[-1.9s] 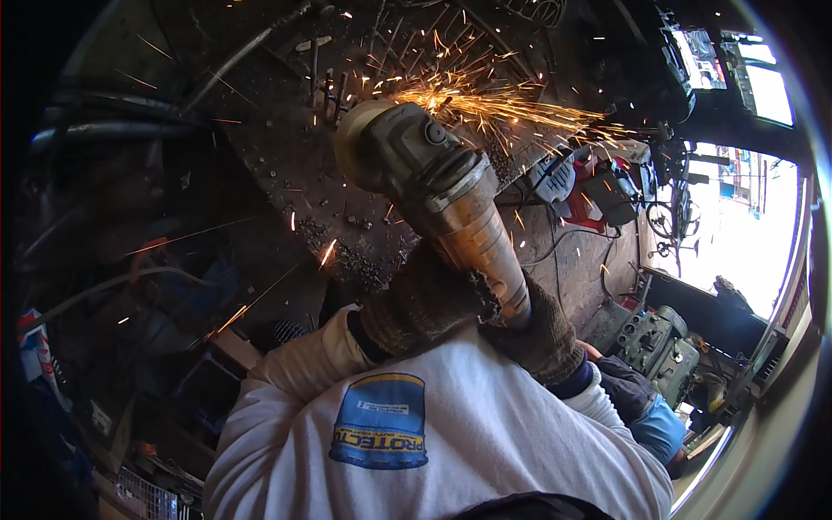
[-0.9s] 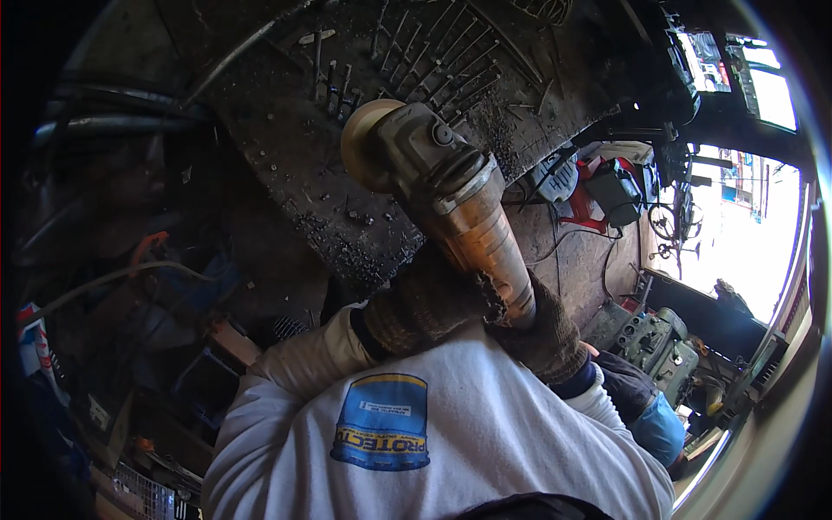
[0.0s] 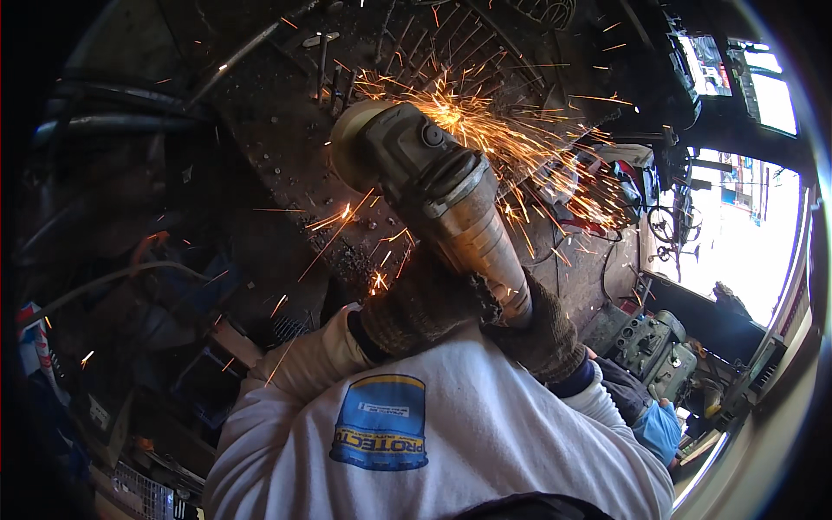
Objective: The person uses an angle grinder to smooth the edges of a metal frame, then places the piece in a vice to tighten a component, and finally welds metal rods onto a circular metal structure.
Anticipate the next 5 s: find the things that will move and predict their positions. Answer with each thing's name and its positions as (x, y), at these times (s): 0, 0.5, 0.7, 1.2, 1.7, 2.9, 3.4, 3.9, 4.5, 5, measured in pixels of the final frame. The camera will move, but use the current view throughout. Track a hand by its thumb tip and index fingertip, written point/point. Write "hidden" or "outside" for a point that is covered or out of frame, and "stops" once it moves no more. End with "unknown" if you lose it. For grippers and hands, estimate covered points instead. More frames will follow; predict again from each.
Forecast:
orange angle grinder: (449, 201) (449, 200) (445, 198) (449, 195) (456, 195) (473, 205) (516, 216) (568, 216) (582, 202) (586, 204)
left hand: (493, 292)/(485, 254) (493, 297)/(481, 255) (495, 295)/(476, 240) (484, 291)/(481, 250) (490, 288)/(478, 229) (509, 300)/(488, 235) (524, 299)/(517, 246) (569, 284)/(581, 233) (603, 257)/(587, 204) (622, 274)/(604, 224)
right hand: (485, 326)/(498, 271) (485, 325)/(498, 269) (483, 323)/(497, 268) (484, 322)/(496, 269) (483, 324)/(499, 273) (495, 338)/(508, 284) (503, 350)/(515, 302) (563, 330)/(542, 292) (584, 295)/(567, 257) (557, 290)/(568, 247)

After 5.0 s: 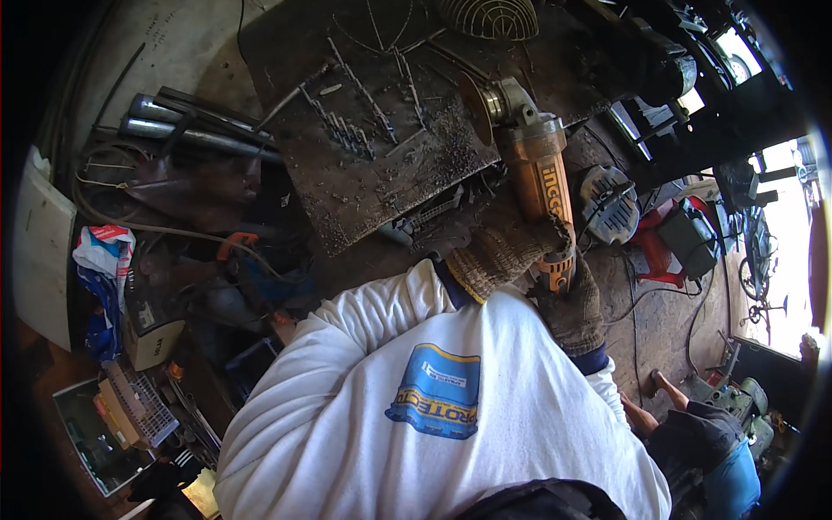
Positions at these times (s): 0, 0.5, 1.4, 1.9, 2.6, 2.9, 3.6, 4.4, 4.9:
orange angle grinder: (538, 175) (544, 171) (627, 238) (618, 233) (610, 220) (586, 126) (574, 96) (566, 75) (566, 75)
left hand: (574, 235)/(551, 186) (549, 228)/(540, 179) (574, 193)/(576, 187) (499, 150)/(482, 131) (506, 153)/(485, 137) (518, 147)/(505, 128) (513, 158)/(509, 127) (483, 163)/(482, 137) (455, 172)/(451, 152)
right hand: (537, 286)/(559, 244) (526, 296)/(542, 265) (589, 297)/(593, 289) (586, 259)/(585, 265) (605, 289)/(606, 283) (594, 214)/(592, 205) (565, 157)/(565, 159) (567, 112)/(576, 102) (481, 83)/(481, 73)

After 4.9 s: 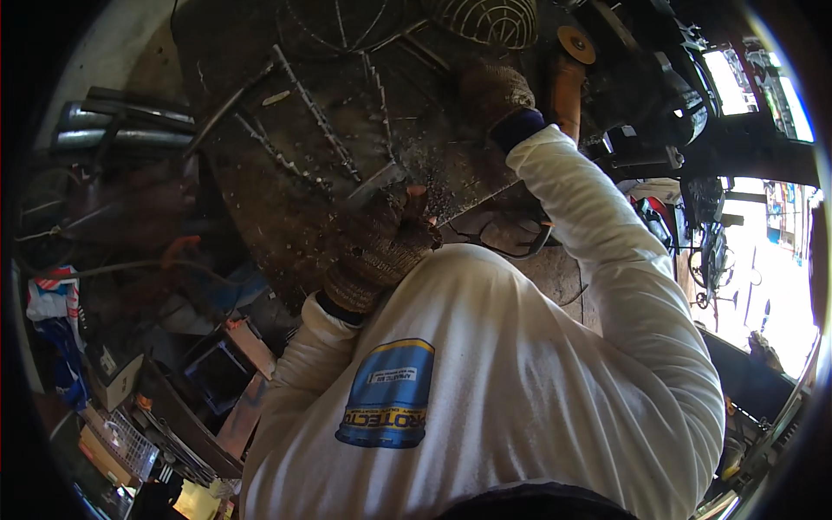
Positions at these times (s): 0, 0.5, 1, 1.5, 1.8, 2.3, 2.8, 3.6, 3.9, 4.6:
thin metal rod: (432, 55) (443, 62) (389, 128) (391, 100) (361, 116) (378, 132) (366, 135) stops
left hand: (428, 223)/(425, 199) (412, 228)/(409, 206) (398, 195)/(387, 186) (424, 213)/(404, 192) (405, 230)/(385, 214) (389, 200)/(393, 200) (397, 198)/(394, 189) (408, 201)/(397, 188) (411, 199)/(395, 183) (416, 204)/(400, 190)
right hand: (459, 91)/(459, 77) (452, 98)/(451, 95) (395, 158)/(374, 149) (405, 157)/(399, 159) (379, 183)/(378, 177) (450, 178)/(443, 168) (461, 188)/(454, 167) (463, 187)/(457, 179) (462, 189)/(457, 171) (463, 181)/(454, 178)

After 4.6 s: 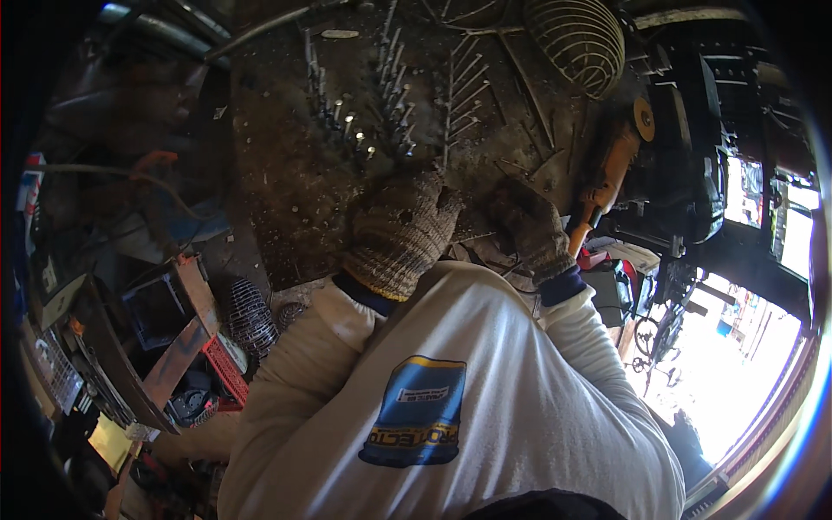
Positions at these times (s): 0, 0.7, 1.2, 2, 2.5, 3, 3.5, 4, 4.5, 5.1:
thin metal rod: (449, 120) (435, 111) (428, 197) (651, 272) (676, 211) (682, 182) (685, 191) stops
steel vice handle: hidden hidden (649, 238) (649, 238) (650, 238) (609, 201) (660, 218) (606, 216) (644, 242) (623, 202)
left hand: (448, 209)/(436, 188) (432, 187)/(418, 169) (436, 286)/(424, 268) (611, 297)/(618, 263) (655, 234)/(651, 212) (672, 199)/(666, 181) (671, 207)/(669, 186) (669, 210)/(665, 193) stops
right hand: (500, 203)/(489, 194) (495, 235)/(491, 199) (593, 296)/(585, 255) (661, 280)/(656, 258) (659, 267)/(655, 242) (621, 220)/(619, 207) (689, 230)/(699, 218) (619, 225)/(609, 216) (680, 258)/(670, 245) (635, 225)/(638, 209)

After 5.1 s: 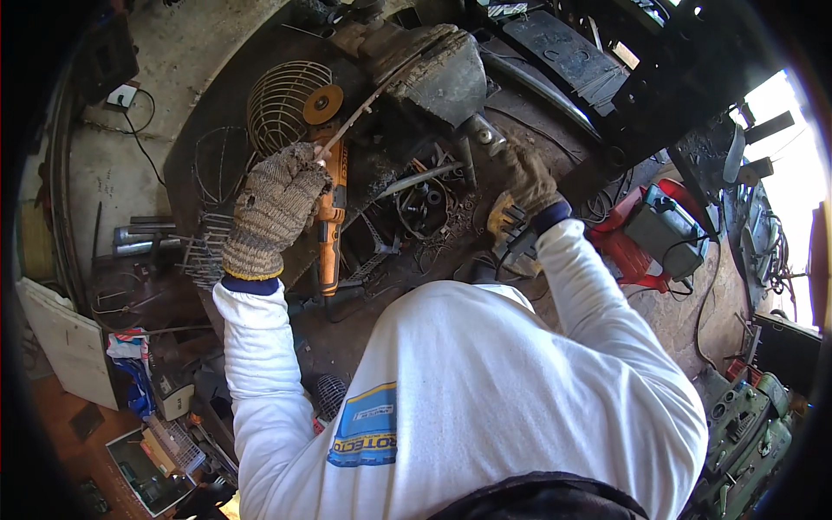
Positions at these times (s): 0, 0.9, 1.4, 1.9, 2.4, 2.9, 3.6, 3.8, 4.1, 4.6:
thin metal rod: (373, 97) (381, 87) (390, 80) (393, 82) (387, 81) (386, 82) (382, 100) (381, 100) (395, 81) (389, 84)
steel vice handle: (491, 143) (486, 150) (481, 155) (484, 155) (477, 153) (487, 155) (506, 92) (448, 166) (476, 180) (458, 178)
left hand: (318, 172)/(321, 165) (341, 149)/(345, 162) (355, 138)/(368, 138) (359, 138)/(368, 134) (340, 131)/(351, 132) (343, 147)/(354, 138) (349, 156)/(352, 149) (352, 153)/(356, 144) (353, 135)/(360, 130) (356, 135)/(359, 128)
right hand: (487, 161)/(486, 137) (455, 149)/(479, 101) (453, 146)/(476, 105) (455, 146)/(476, 104) (449, 149)/(477, 100) (467, 155)/(477, 117) (498, 64)/(478, 31) (436, 194)/(421, 189) (423, 239)/(420, 234) (407, 234)/(402, 216)

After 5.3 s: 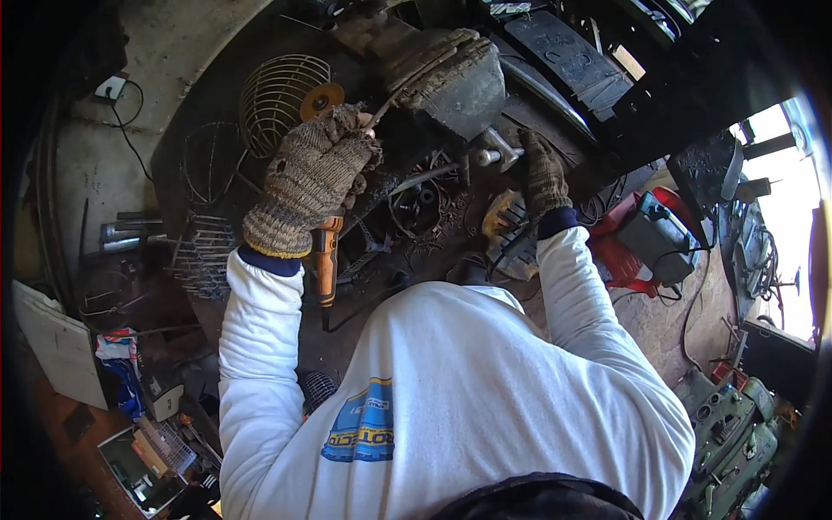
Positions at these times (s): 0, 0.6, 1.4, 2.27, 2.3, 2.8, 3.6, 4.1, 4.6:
steel vice handle: (501, 156) (488, 177) (442, 198) (447, 191) (450, 182) (533, 139) (445, 208) (450, 166) (443, 171)
left hand: (370, 138)/(372, 127) (367, 140)/(371, 130) (367, 141)/(369, 125) (379, 130)/(383, 116) (381, 127)/(384, 115) (377, 111)/(383, 111) (369, 111)/(376, 114) (371, 110)/(384, 116) (371, 111)/(377, 119)
right hand: (523, 136)/(523, 131) (443, 221)/(435, 200) (415, 219)/(398, 161) (418, 213)/(398, 161) (436, 196)/(412, 144) (552, 104)/(543, 110) (472, 178)/(437, 179) (460, 185)/(412, 130) (453, 199)/(448, 147)

